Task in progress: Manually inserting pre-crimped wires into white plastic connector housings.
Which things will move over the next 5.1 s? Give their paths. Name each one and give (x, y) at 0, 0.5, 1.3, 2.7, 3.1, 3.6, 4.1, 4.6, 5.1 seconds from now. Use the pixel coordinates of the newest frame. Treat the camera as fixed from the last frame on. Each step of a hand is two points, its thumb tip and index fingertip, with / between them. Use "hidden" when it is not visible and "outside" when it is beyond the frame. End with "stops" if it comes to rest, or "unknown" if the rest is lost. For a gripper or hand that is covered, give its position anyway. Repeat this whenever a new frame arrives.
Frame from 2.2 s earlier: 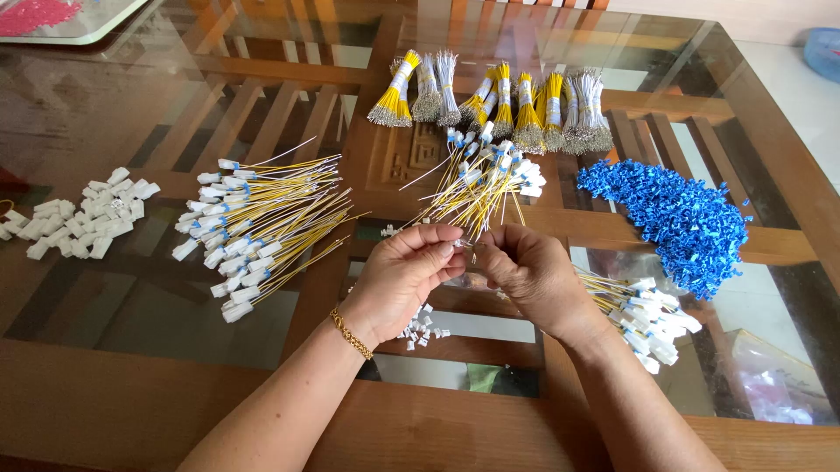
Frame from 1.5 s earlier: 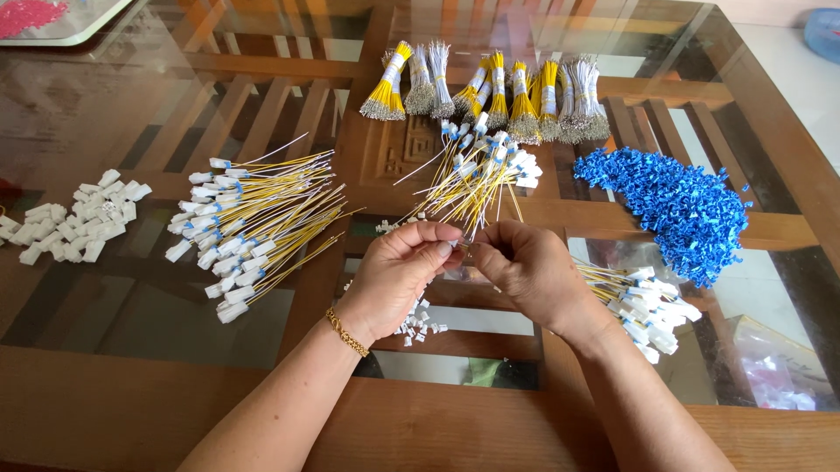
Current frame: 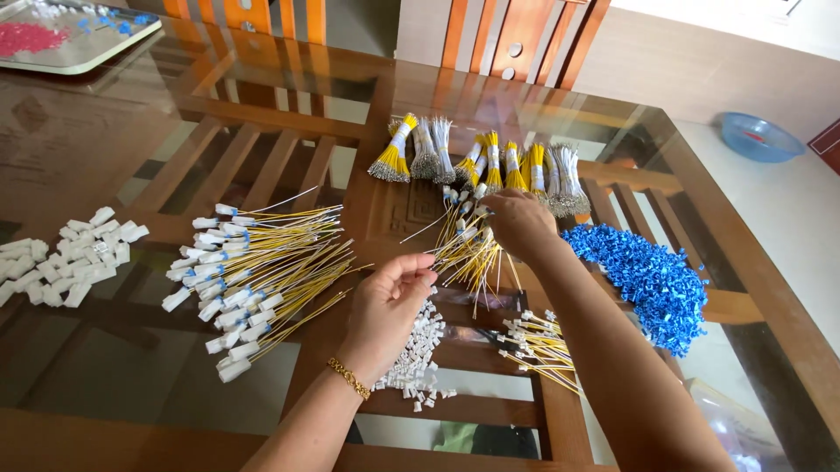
yellow and white wire pair with white connector: hidden (499, 195) (512, 281) (461, 296) (471, 299) (479, 278) (467, 297) stops
left hand: (429, 281)/(437, 260) (415, 263)/(407, 233) (456, 297)/(459, 294) (446, 290)/(449, 289) (464, 321)/(455, 308) (453, 389)/(442, 388) (439, 302)/(451, 288) (453, 297)/(455, 297) (440, 294)/(448, 274)
right hand: (491, 216)/(482, 204) (506, 197)/(508, 169) (553, 284)/(568, 250) (465, 307)/(466, 304) (482, 296)/(485, 300) (484, 288)/(483, 292) (480, 299)/(478, 310) (467, 310)/(467, 312) (472, 305)/(470, 314)

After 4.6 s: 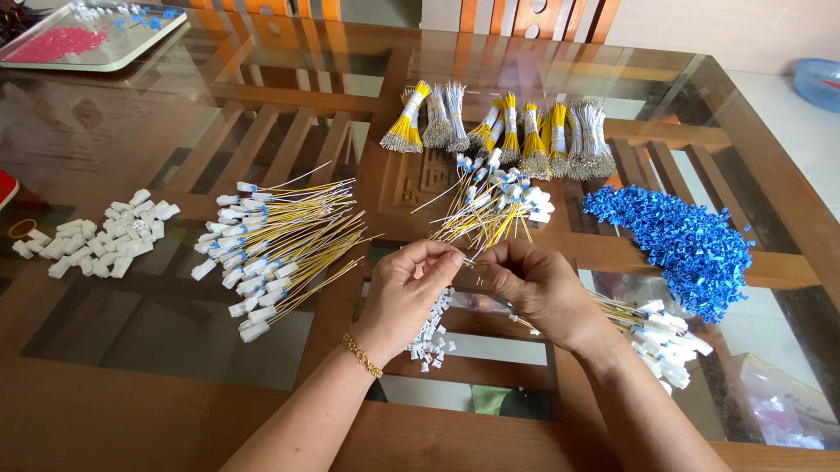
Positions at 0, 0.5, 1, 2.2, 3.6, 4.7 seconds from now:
yellow and white wire pair with white connector: hidden hidden hidden hidden (507, 198) (502, 253)
left hand: (460, 260)/(463, 260) (448, 257)/(457, 238) (458, 264)/(466, 248) (464, 271)/(473, 261) (447, 258)/(455, 234) (462, 266)/(468, 267)
right hand: (475, 272)/(476, 275) (480, 267)/(479, 277) (488, 269)/(484, 274) (484, 281)/(483, 282) (538, 196)/(519, 182) (559, 250)/(547, 244)

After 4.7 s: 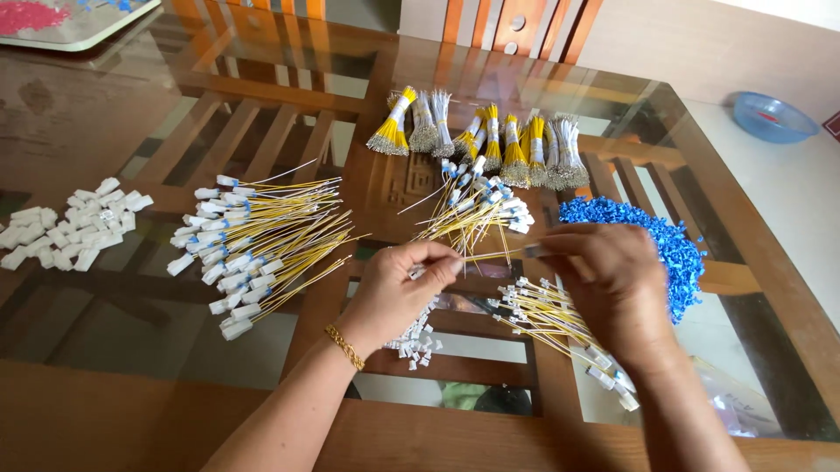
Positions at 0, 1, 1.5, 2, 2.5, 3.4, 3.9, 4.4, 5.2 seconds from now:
yellow and white wire pair with white connector: (499, 254) (468, 256) (467, 260) (476, 257) (471, 266) stops
left hand: (460, 266)/(465, 267) (458, 254)/(465, 250) (462, 258)/(462, 263) (448, 302)/(443, 290) (454, 269)/(452, 259) (463, 266)/(466, 266) (447, 254)/(457, 251) (453, 262)/(458, 254) (459, 263)/(464, 256)
right hand: (553, 253)/(543, 247) (471, 270)/(473, 265) (469, 275)/(476, 269) (488, 266)/(487, 266) (484, 278)/(479, 287) stops

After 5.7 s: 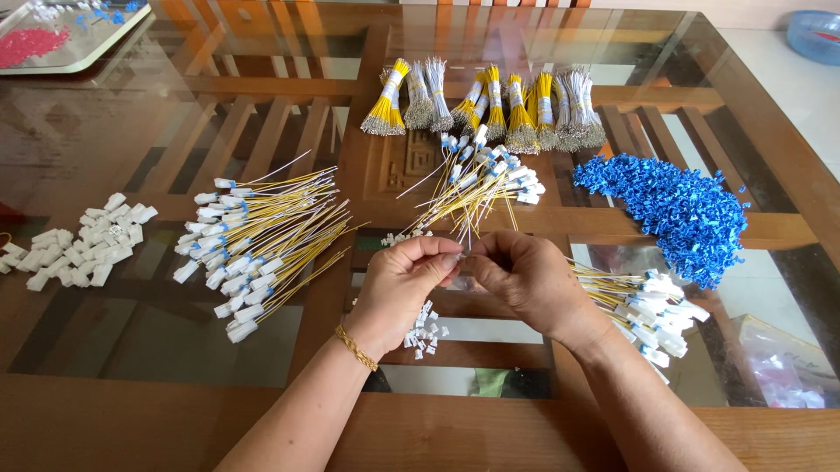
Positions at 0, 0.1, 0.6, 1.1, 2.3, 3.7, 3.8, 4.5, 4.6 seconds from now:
yellow and white wire pair with white connector: hidden hidden hidden hidden (483, 185) (501, 262) (502, 266) (463, 254) (460, 249)
left hand: (454, 256)/(460, 250) (455, 259)/(461, 251) (452, 249)/(458, 242) (454, 253)/(465, 248) (481, 187)/(478, 188) (496, 273)/(502, 274) (495, 281)/(498, 280) (455, 257)/(459, 249) (458, 259)/(460, 249)
right hand: (474, 274)/(473, 271) (474, 272)/(470, 273) (468, 266)/(472, 274) (478, 275)/(474, 277) (550, 280)/(554, 268) (500, 265)/(506, 238) (508, 267)/(511, 240) (456, 259)/(459, 254) (458, 256)/(461, 256)

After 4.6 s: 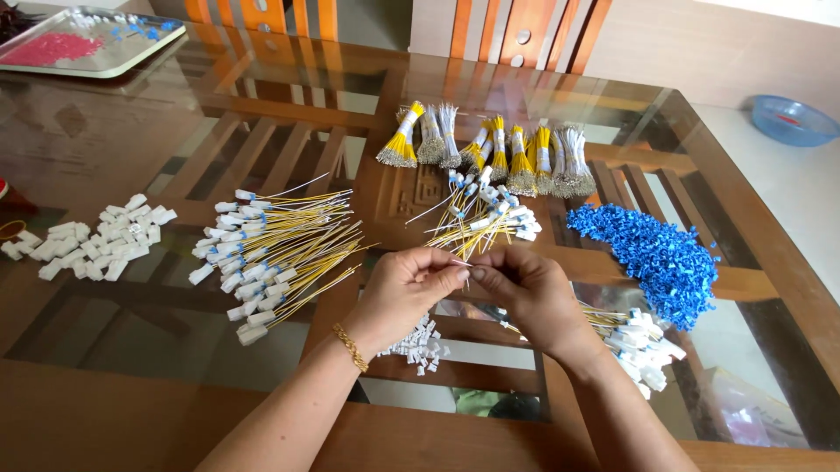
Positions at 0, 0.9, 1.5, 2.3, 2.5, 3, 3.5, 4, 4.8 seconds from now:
yellow and white wire pair with white connector: (467, 266) (471, 267) (487, 264) (506, 317) (509, 317) (506, 311) (476, 279) stops
small white connector housing: hidden hidden hidden (456, 265) (467, 276) stops
left hand: (465, 275)/(467, 266) (459, 270)/(462, 262) (453, 329)/(453, 315) (454, 272)/(460, 259) (462, 279)/(465, 264) (461, 275)/(469, 262) (464, 279)/(470, 271) stops
right hand: (465, 273)/(467, 273) (483, 276)/(485, 281) (498, 274)/(499, 275) (485, 280)/(483, 290) (484, 281)/(482, 293) (482, 281)/(482, 295) (481, 289)/(479, 293) (488, 294)/(487, 299) (478, 292)/(477, 302)

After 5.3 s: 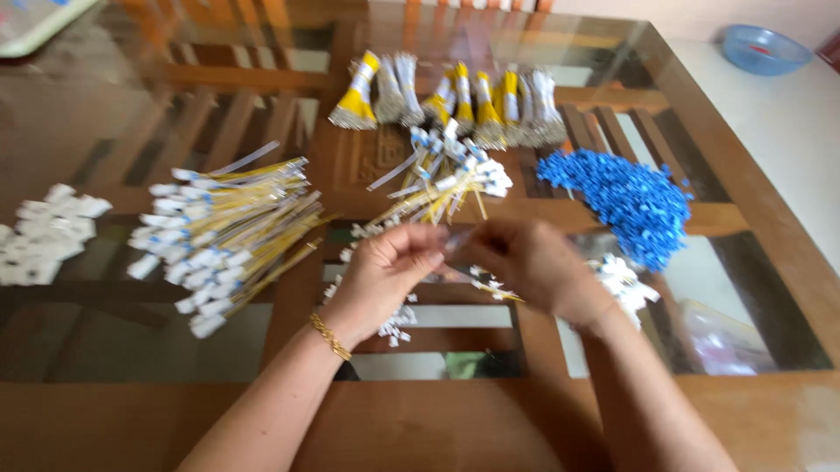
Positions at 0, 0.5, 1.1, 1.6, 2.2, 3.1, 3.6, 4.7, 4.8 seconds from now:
yellow and white wire pair with white connector: hidden (445, 187) (415, 162) (447, 207) (463, 222) (430, 232) (433, 232) (460, 268) (433, 236)
left hand: (441, 253)/(449, 234) (385, 224)/(386, 196) (390, 212)/(379, 184) (430, 236)/(434, 231) (437, 243)/(441, 240) (423, 235)/(430, 230) (425, 232)/(430, 231) (427, 235)/(428, 232) (423, 236)/(422, 232)
right hand: (468, 256)/(473, 254) (465, 187)/(461, 177) (421, 134)/(427, 145) (426, 213)/(445, 212) (488, 199)/(485, 214) (433, 238)/(436, 239) (438, 233)/(441, 244) (439, 240)/(440, 253) (433, 242)/(439, 246)

